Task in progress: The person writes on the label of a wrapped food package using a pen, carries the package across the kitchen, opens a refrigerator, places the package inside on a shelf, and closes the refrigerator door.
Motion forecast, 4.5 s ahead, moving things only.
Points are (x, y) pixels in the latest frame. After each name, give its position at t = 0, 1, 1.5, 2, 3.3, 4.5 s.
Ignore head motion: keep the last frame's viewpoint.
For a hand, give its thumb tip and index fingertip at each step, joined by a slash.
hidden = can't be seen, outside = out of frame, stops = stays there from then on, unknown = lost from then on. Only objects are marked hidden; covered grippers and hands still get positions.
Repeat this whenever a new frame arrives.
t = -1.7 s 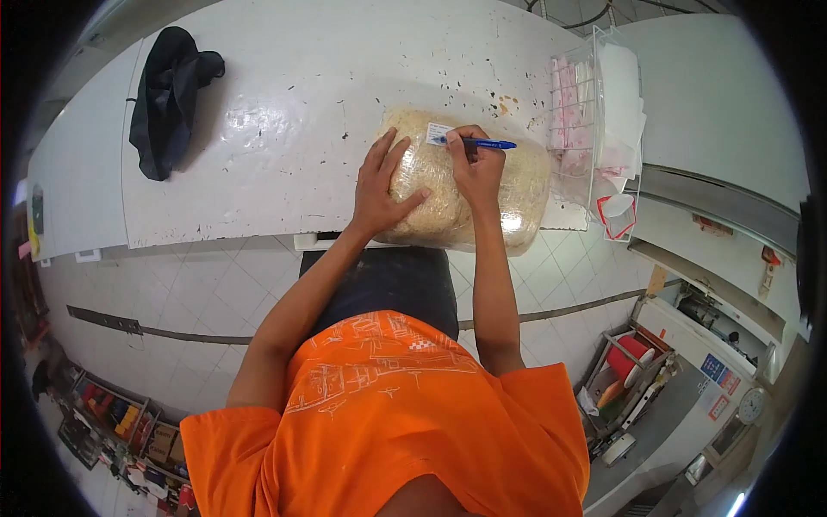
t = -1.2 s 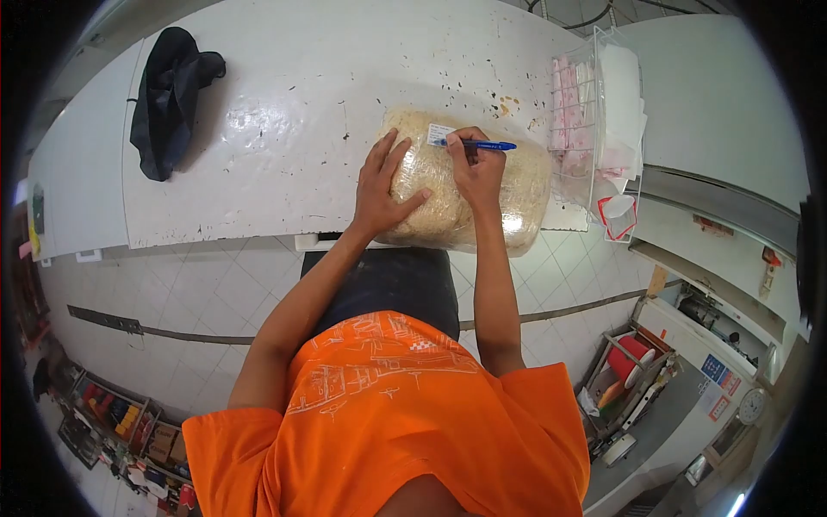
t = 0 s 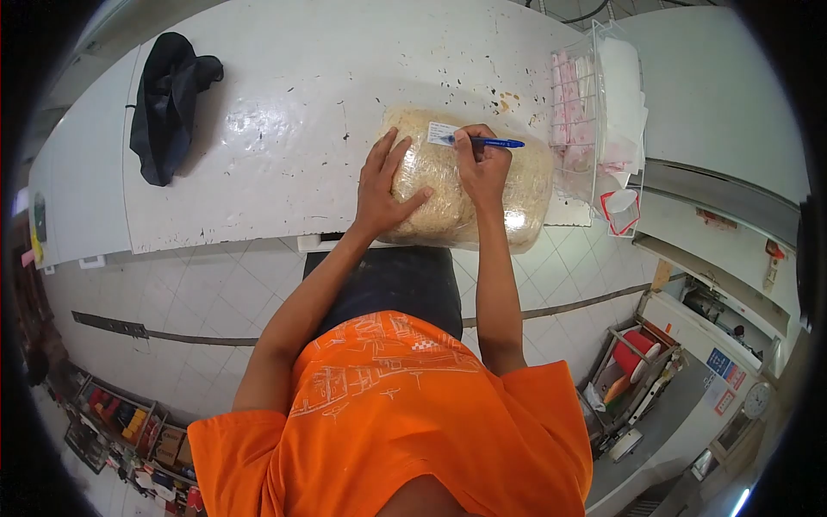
blue pen: (487, 141) (496, 147) (489, 147) (487, 146) (493, 145) (553, 200)
right hand: (458, 130)/(457, 137) (467, 133)/(467, 140) (460, 135)/(460, 141) (459, 135)/(460, 141) (465, 135)/(465, 140) (553, 183)/(541, 179)

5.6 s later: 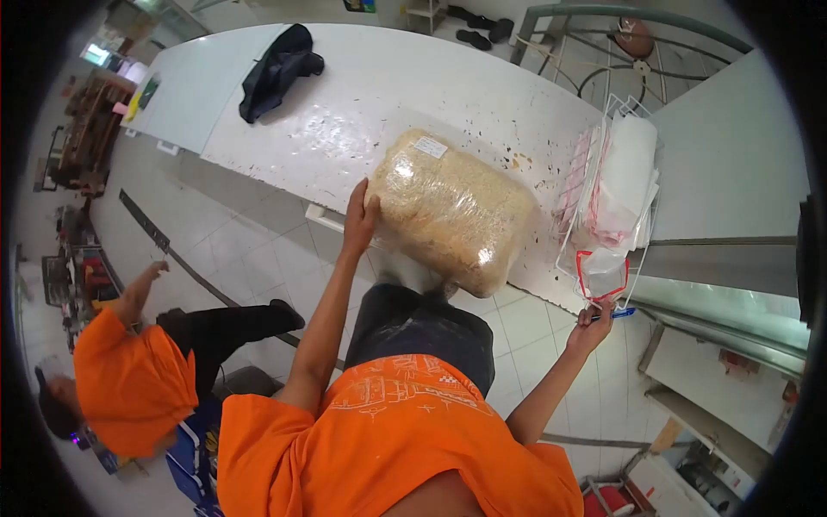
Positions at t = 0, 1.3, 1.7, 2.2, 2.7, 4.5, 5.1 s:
blue pen: (612, 314) (627, 347) (624, 314) (671, 342) hidden hidden (397, 124)
white wire basket of plastic bags: (610, 200) (578, 256) (577, 253) (595, 254) hidden hidden hidden
left hand: (382, 195)/(367, 175) (549, 287)/(549, 265) (556, 285)/(561, 264) (570, 305)/(578, 277) unknown
right hand: (607, 294)/(605, 298) (614, 342)/(622, 336) (607, 322)/(615, 321) (647, 351)/(654, 348) unknown

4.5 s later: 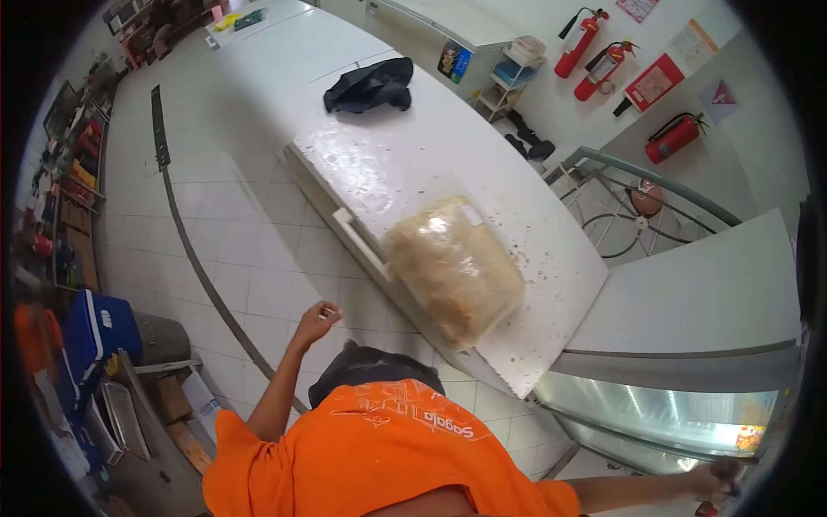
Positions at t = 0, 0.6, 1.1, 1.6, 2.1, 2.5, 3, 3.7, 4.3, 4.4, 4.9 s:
blue pen: hidden (460, 186) (368, 148) (370, 123) (311, 69) (306, 57) stops
black apron: (371, 87) (371, 87) (371, 87) (356, 86) (281, 34) stops
left hand: (344, 307)/(337, 304) (326, 202)/(326, 199) (342, 126)/(336, 98) (332, 79)/(336, 74) (269, 51)/(268, 47) (327, 99)/(329, 103) (394, 172)/(399, 176) (457, 194)/(445, 199) (463, 190)/(443, 204) (461, 190)/(444, 203) (446, 194)/(442, 202)
right hand: (729, 475)/(734, 457) (439, 178)/(435, 180) (353, 144)/(351, 147) (363, 128)/(362, 132) (317, 69)/(324, 68) (420, 161)/(423, 154) (509, 307)/(512, 318) (520, 308)/(508, 304) stops

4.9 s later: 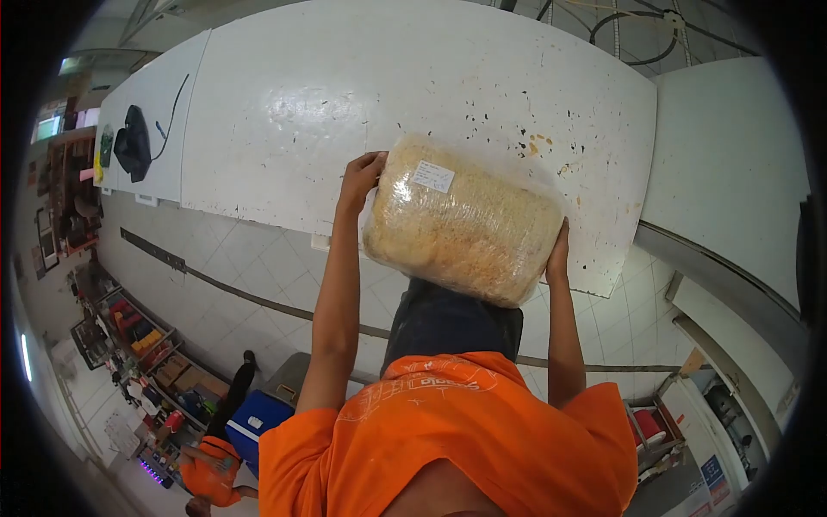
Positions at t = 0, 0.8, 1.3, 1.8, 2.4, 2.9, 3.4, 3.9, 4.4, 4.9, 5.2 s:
left hand: (384, 150)/(391, 155) (379, 160)/(380, 149) (375, 159)/(377, 151) (372, 166)/(375, 151) (378, 165)/(380, 161) (380, 165)/(383, 164) (374, 169)/(380, 163) (375, 168)/(378, 158) (378, 166)/(380, 159) (364, 209)/(372, 195) (369, 206)/(373, 199)

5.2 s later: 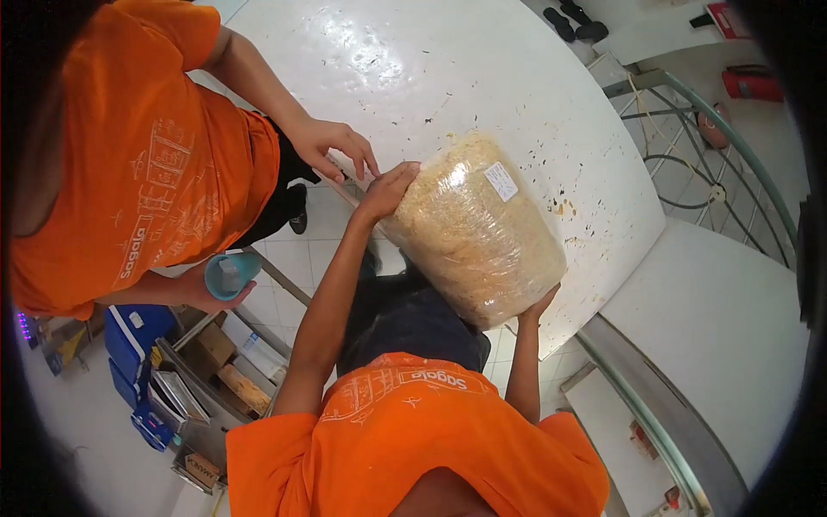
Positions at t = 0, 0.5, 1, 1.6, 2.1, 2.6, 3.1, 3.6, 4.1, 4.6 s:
plastic-wrapped food package: (476, 230) (473, 233) (471, 230) (475, 229) (476, 223) (472, 232) (469, 228) (457, 229) (473, 231) (458, 227)
left hand: (417, 166)/(415, 162) (394, 192)/(394, 196) (399, 174)/(397, 181) (404, 173)/(404, 176) (402, 173)/(400, 186) (407, 168)/(407, 181) (405, 217)/(394, 197) (405, 180)/(404, 164) (407, 175)/(403, 186) (395, 162)/(397, 161)
right hand: (551, 271)/(548, 259) (558, 233)/(554, 227) (559, 234)/(547, 233) (564, 234)/(551, 231) (569, 235)/(552, 229) (558, 233)/(542, 216) (558, 199)/(556, 193) (549, 188)/(544, 188) (559, 241)/(552, 232) (555, 242)/(537, 226)

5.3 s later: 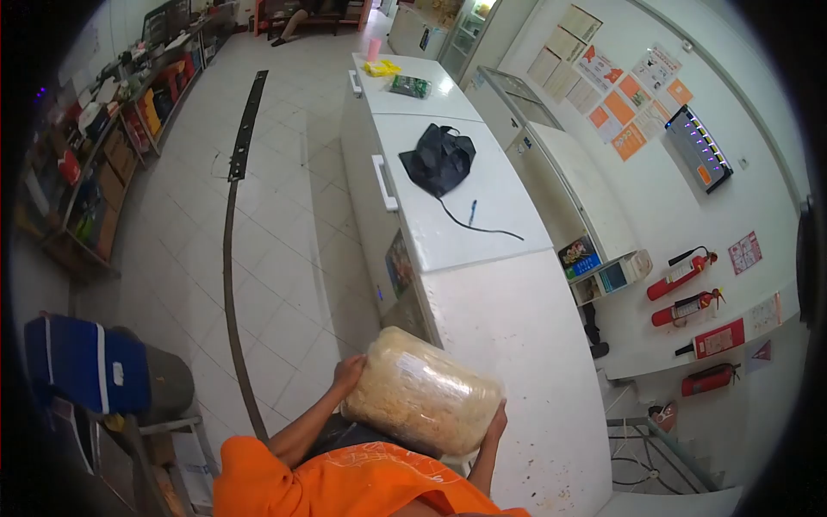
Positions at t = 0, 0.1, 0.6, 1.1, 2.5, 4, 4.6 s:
plastic-wrapped food package: (424, 392) (400, 367) (307, 206) (287, 127) (324, 47) (340, 31) (339, 28)
left hand: (364, 354)/(366, 359) (334, 333)/(340, 338) (243, 220)/(250, 221) (240, 129)/(247, 131) (314, 37)/(317, 41) (350, 25)/(351, 29) (349, 22)/(349, 25)
right hand: (504, 396)/(488, 395) (482, 359)/(470, 361) (365, 164)/(363, 177) (343, 108)/(342, 121) (349, 48)/(348, 54) (337, 31)/(339, 38) (335, 29)/(336, 37)

